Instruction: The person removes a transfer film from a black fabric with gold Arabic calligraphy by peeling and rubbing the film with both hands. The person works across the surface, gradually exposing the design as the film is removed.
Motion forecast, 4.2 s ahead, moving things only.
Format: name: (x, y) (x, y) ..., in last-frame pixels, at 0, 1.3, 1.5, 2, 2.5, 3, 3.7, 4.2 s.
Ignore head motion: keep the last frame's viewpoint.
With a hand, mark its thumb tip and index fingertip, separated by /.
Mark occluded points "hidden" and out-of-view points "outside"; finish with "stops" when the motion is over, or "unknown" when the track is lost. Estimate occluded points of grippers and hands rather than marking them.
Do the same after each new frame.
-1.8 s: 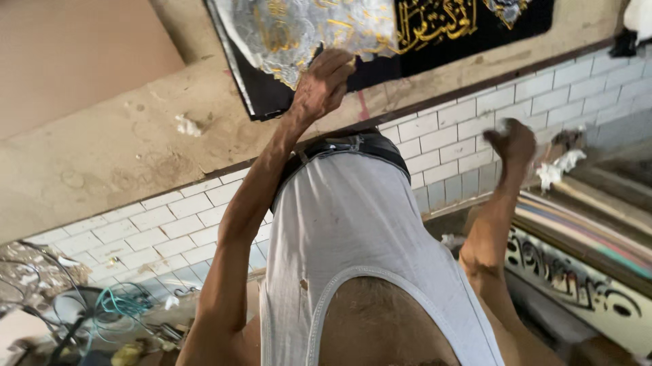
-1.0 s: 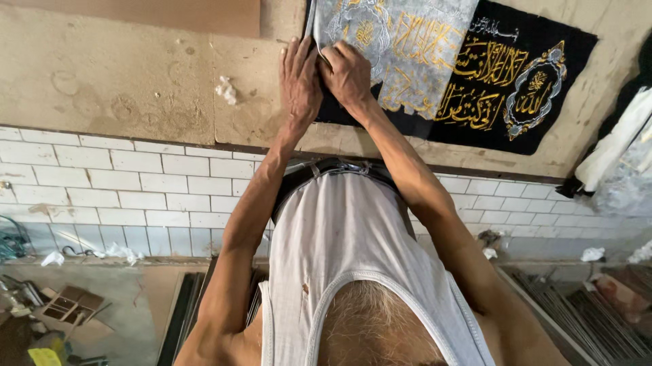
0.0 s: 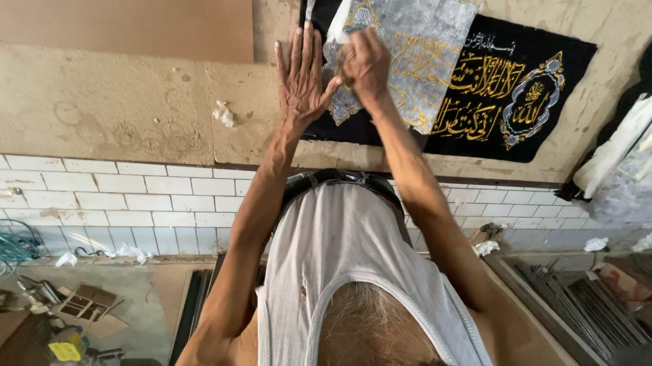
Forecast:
white backing film: (397, 59) (412, 45) (410, 54) (410, 57) (419, 54) (428, 35) (424, 34) (425, 29)
left hand: (344, 76)/(315, 28) (342, 15)/outside (344, 16)/outside (350, 13)/outside (353, 10)/outside (365, 20)/outside (379, 36)/outside (385, 57)/outside
right hand: (335, 25)/(342, 32) outside (457, 4)/(460, 17) outside (429, 35)/(445, 49) (431, 13)/(435, 14) (396, 9)/(407, 14) (401, 28)/outside

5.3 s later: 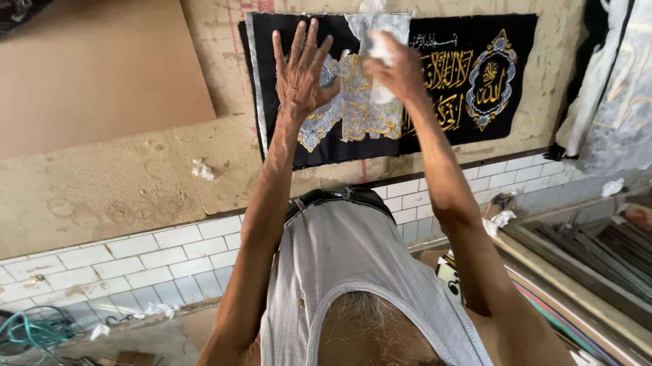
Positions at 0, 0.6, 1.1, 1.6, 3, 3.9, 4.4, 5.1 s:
black fabric with gold calligraphy: (362, 89) (362, 89) (362, 89) (362, 89) (362, 89) (362, 89) (384, 127) (462, 144)
white backing film: (381, 59) (374, 32) (428, 55) (413, 74) (436, 62) hidden hidden hidden
left hand: (339, 78)/(332, 29) (351, 76)/(338, 17) (353, 68)/(344, 9) (349, 68)/(340, 10) (335, 95)/(330, 47) (259, 151)/(261, 137) (285, 135)/(277, 117) (296, 150)/(296, 138)
right hand: (360, 56)/(367, 31) (350, 22)/(366, 21) (441, 30)/(450, 37) (408, 28)/(408, 29) (421, 54)/(419, 59) (356, 143)/(360, 129) (393, 103)/(393, 83) (386, 129)/(385, 128)

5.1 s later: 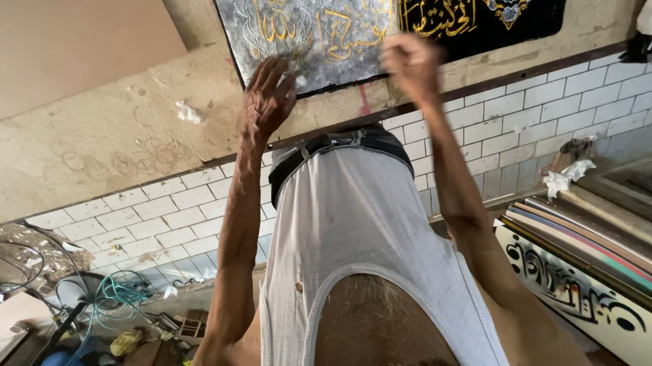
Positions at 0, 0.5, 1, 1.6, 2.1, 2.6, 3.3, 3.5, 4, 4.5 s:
white backing film: (311, 39) (319, 48) (316, 45) (320, 38) (339, 35) (341, 35) (339, 35) (330, 41) (333, 40) (303, 38)
left hand: (296, 89)/(293, 73) (315, 88)/(312, 86) (311, 76)/(306, 72) (304, 74)/(303, 54) (296, 85)/(296, 66) (301, 88)/(309, 46) (314, 79)/(315, 35) (337, 70)/(321, 33) (343, 64)/(327, 18) (359, 67)/(350, 15)
right hand: (394, 45)/(392, 44) (353, 87)/(351, 68) (347, 70)/(350, 71) (304, 72)/(313, 62) (349, 21)/(361, 30) (391, 34)/(394, 33) (387, 39)/(389, 36) (363, 52)/(362, 48) (412, 39)/(410, 42) (378, 68)/(396, 44)

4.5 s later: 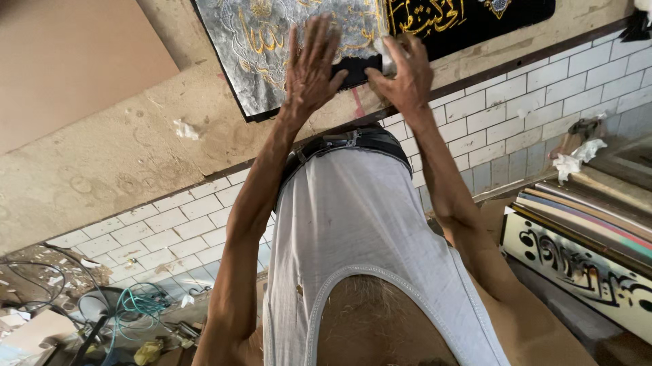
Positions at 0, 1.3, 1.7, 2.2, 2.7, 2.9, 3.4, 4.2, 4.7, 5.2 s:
white backing film: (295, 43) (308, 33) (308, 34) (310, 31) (307, 26) (308, 22) (308, 8) (318, 0) (323, 0) outside
left hand: (353, 68)/(340, 17) (286, 88)/(277, 81) (292, 92)/(276, 87) (204, 83)/(206, 89) (213, 62)/(204, 54) (150, 63)/(145, 66) (252, 77)/(242, 66) (280, 92)/(248, 55) (292, 100)/(252, 54) (293, 99)/(250, 42)
right hand: (372, 67)/(388, 42) (307, 70)/(302, 62) (303, 73)/(299, 61) (299, 76)/(299, 64) (299, 75)/(299, 62) (298, 74)/(298, 61) (230, 65)/(230, 47) (274, 39)/(256, 18) (268, 53)/(267, 51) (249, 21)/(260, 17)

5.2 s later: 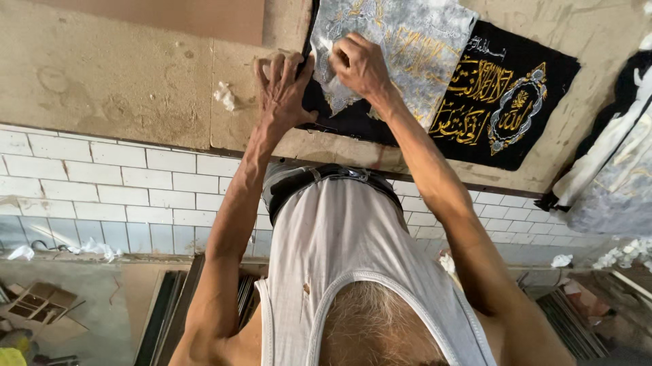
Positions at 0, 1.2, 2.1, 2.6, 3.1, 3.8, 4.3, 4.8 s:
white backing film: (389, 59) (398, 51) (409, 57) (407, 62) (411, 73) (401, 69) (416, 70) (410, 74)
left hand: (313, 121)/(309, 59) (316, 100)/(317, 8) (315, 59)/outside (316, 58)/outside unknown
right hand: (325, 48)/(336, 51) outside/(351, 7) (399, 13)/(409, 13) (377, 7)/(384, 11) (412, 73)/(413, 73) (351, 59)/(355, 65) (449, 40)/(454, 47) (382, 33)/(388, 17)

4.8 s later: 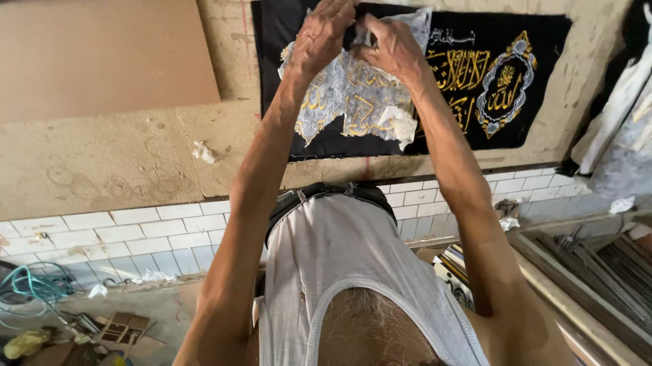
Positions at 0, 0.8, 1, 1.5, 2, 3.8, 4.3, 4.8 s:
white backing film: (385, 73) (392, 76) (400, 72) (391, 79) (386, 76) (401, 59) hidden hidden
right hand: (348, 40)/(349, 24) (408, 17)/(422, 38) (423, 2)/(426, 12) (472, 9)/(463, 28) (398, 77)/(386, 73) (413, 7)/(424, 17) unknown

